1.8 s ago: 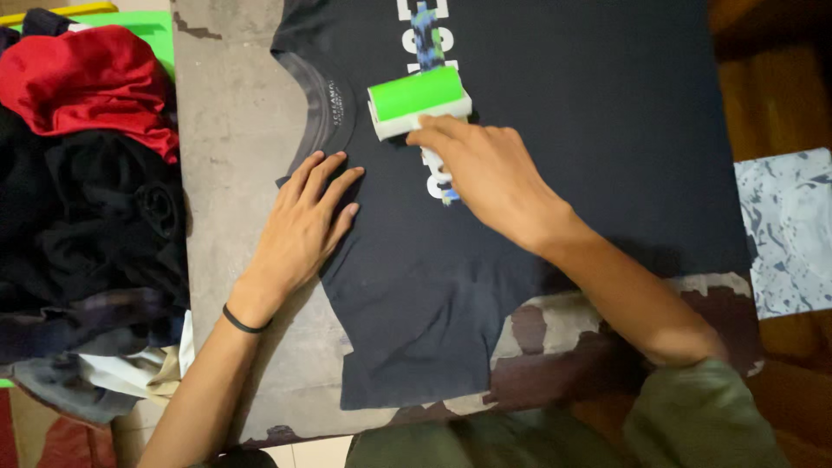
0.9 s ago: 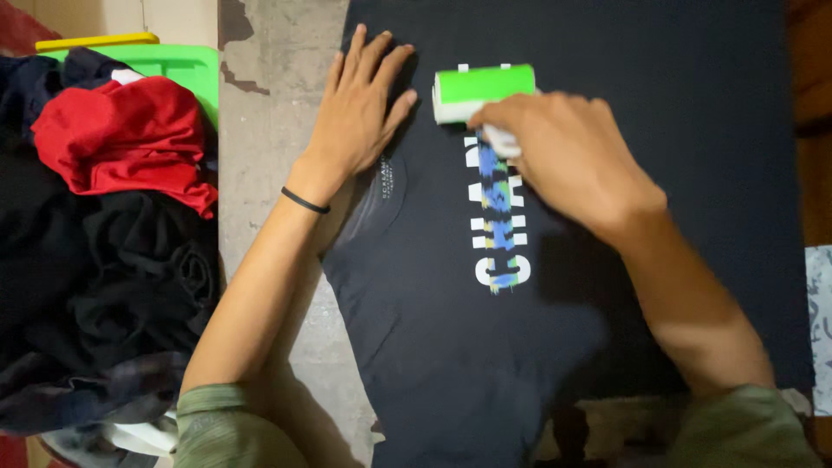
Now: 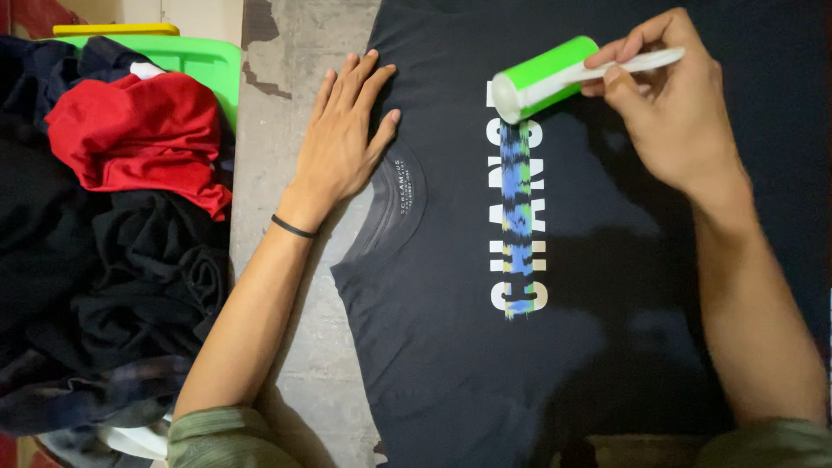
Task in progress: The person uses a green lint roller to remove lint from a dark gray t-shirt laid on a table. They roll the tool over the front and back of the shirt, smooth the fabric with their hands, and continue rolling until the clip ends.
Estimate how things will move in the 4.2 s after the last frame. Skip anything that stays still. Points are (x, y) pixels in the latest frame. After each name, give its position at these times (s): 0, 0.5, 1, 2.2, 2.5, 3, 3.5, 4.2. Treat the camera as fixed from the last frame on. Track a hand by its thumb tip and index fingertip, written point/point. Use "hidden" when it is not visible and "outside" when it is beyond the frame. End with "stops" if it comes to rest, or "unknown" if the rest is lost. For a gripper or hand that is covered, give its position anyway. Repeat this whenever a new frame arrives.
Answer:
green lint roller with white handle: (551, 78) (401, 41) (427, 38) (403, 67) (448, 94) (414, 96) (410, 72) (434, 79)
left hand: (397, 115)/(387, 65) (337, 87)/(323, 34) (383, 123)/(345, 60) (358, 121)/(342, 104) (353, 121)/(337, 89) (333, 118)/(324, 66) (329, 127)/(330, 70) (356, 135)/(366, 104)
right hand: (609, 65)/(623, 64) (472, 6)/(451, 14) outside/(470, 2) (463, 45)/(458, 41) (460, 170)/(459, 132) (418, 181)/(402, 146) (392, 160)/(395, 124) (450, 173)/(435, 136)

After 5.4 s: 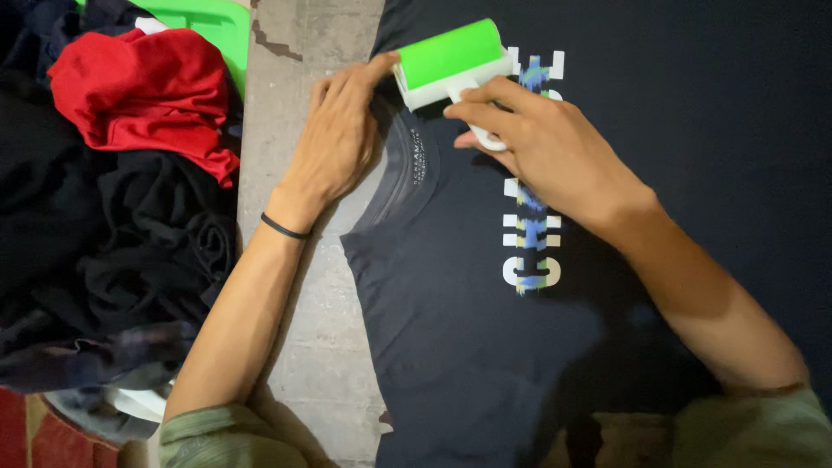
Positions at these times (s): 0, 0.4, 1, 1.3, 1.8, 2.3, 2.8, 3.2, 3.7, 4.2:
green lint roller with white handle: (452, 62) (456, 224) (451, 215) (461, 256) (469, 226) (466, 231) stops
dark gray printed t-shirt: (621, 169) (621, 169) (621, 169) (621, 169) (621, 169) (621, 169) (621, 169) (574, 182) (609, 151) (632, 114)
left hand: (363, 118)/(390, 56) (392, 128)/(406, 91) (384, 176)/(418, 144) (400, 200)/(416, 160) (400, 206)/(423, 165) (411, 201)/(437, 167) (437, 186)/(445, 141) (449, 161)/(448, 109) (486, 128)/(490, 77) (505, 95)/(509, 45)
right hand: (467, 149)/(451, 112) (435, 332)/(437, 293) (429, 320)/(432, 279) (434, 354)/(445, 316) (441, 321)/(451, 290) (511, 335)/(477, 284) (598, 196)/(603, 161) (629, 117)/(678, 72) (700, 89)/(750, 41) (734, 51)/(776, 10)

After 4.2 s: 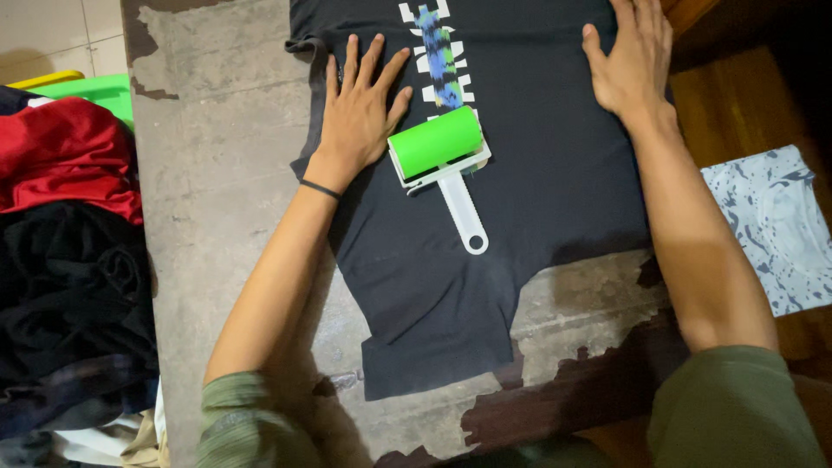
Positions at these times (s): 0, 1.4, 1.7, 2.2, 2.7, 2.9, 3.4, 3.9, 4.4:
green lint roller with white handle: (439, 151) (439, 151) (439, 151) (441, 109) (461, 129) (471, 157) (497, 230) (498, 226) (493, 221)
left hand: (410, 93)/(403, 50) (382, 154)/(382, 108) (378, 156)/(387, 118) (409, 214)/(417, 165) (412, 210)/(421, 170) (410, 210)/(420, 173) (410, 255)/(417, 211) (410, 258)/(417, 215) (450, 310)/(474, 269)
right hand: (590, 28)/outside (501, 184)/(489, 166) (484, 197)/(469, 162) (476, 210)/(462, 182) (485, 147)/(494, 137) (493, 152)/(510, 142) (539, 218)/(549, 212) (543, 211)/(557, 209) (527, 235)/(537, 213)

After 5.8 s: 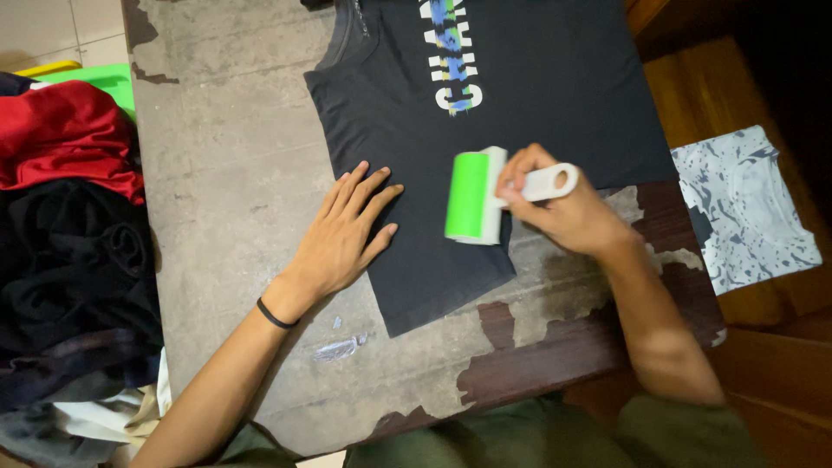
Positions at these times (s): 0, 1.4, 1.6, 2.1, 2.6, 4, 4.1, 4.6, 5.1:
green lint roller with white handle: (476, 195) (425, 182) (496, 176) (422, 230) (411, 236) (460, 256) (484, 209) (477, 228) (472, 119)
left hand: (394, 229)/(397, 187) (360, 193)/(365, 165) (405, 236)/(413, 192) (378, 203)/(391, 174) (324, 174)/(362, 166) (389, 219)/(400, 191) (397, 223)/(406, 188) (401, 227)/(408, 187) (394, 195)/(401, 158)
right hand: (503, 199)/(516, 190) (455, 172)/(458, 171) (522, 166)/(538, 163) (452, 234)/(460, 218) (435, 252)/(445, 232) (484, 301)/(465, 285) (501, 255)/(478, 237) (504, 270)/(481, 254) (493, 164)/(478, 146)

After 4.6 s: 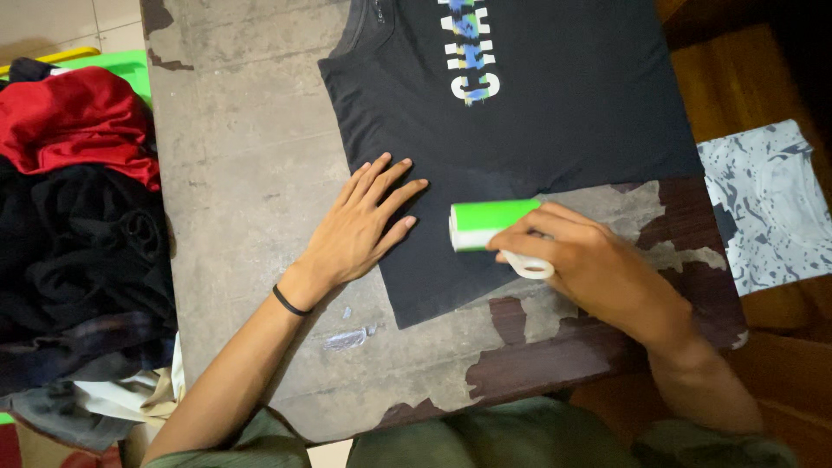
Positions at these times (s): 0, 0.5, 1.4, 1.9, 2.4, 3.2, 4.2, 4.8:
green lint roller with white handle: (494, 224) (491, 113) (473, 142) (509, 76) (514, 57) (562, 147) (595, 114) (479, 147)
dark gray printed t-shirt: (530, 58) (530, 58) (532, 106) (530, 124) (522, 198) (534, 230) (548, 255) (549, 255)
left hand: (415, 221)/(423, 181) (410, 189)/(418, 152) (439, 206)/(448, 201) (434, 137)/(440, 130) (475, 291)/(491, 288) (434, 214)/(443, 168) (462, 260)/(479, 208) (441, 244)/(448, 195)
right hand: (520, 267)/(497, 250) (511, 159)/(496, 140) (493, 208)/(486, 178) (499, 136)/(501, 111) (502, 113)/(505, 96) (517, 212)/(535, 180) (576, 170)/(585, 150) (472, 186)/(483, 167)

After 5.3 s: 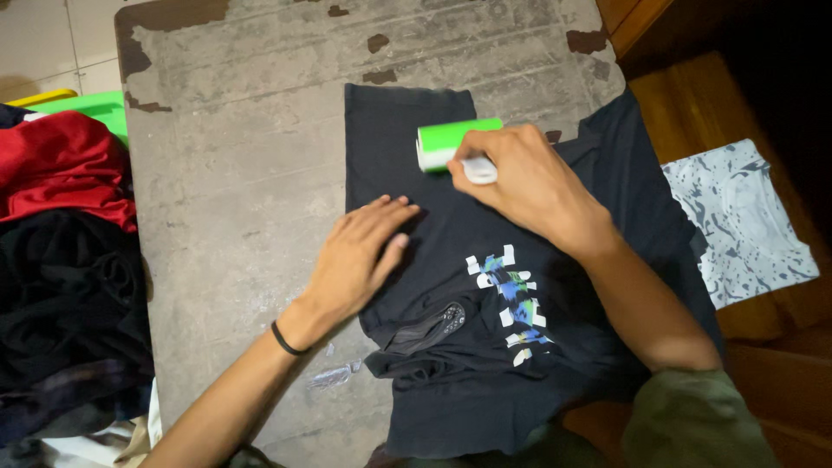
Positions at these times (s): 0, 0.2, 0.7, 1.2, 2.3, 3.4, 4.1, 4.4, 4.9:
green lint roller with white handle: (459, 143) (459, 126) (461, 142) (459, 177) (395, 191) (381, 227) (389, 166) (436, 166) (466, 119)
left hand: (402, 243)/(411, 210) (391, 233)/(399, 200) (392, 235)/(401, 203) (390, 234)/(399, 202) (337, 197)/(328, 166) (289, 187)/(315, 161) (307, 184)/(320, 161) (356, 199)/(345, 166) (410, 243)/(412, 208)
right hand: (458, 170)/(467, 160) (452, 158)/(462, 143) (471, 164)/(474, 150) (477, 191)/(480, 177) (403, 193)/(407, 182) (361, 269)/(379, 250) (390, 213)/(390, 191) (437, 209)/(443, 192) (460, 171)/(464, 146)

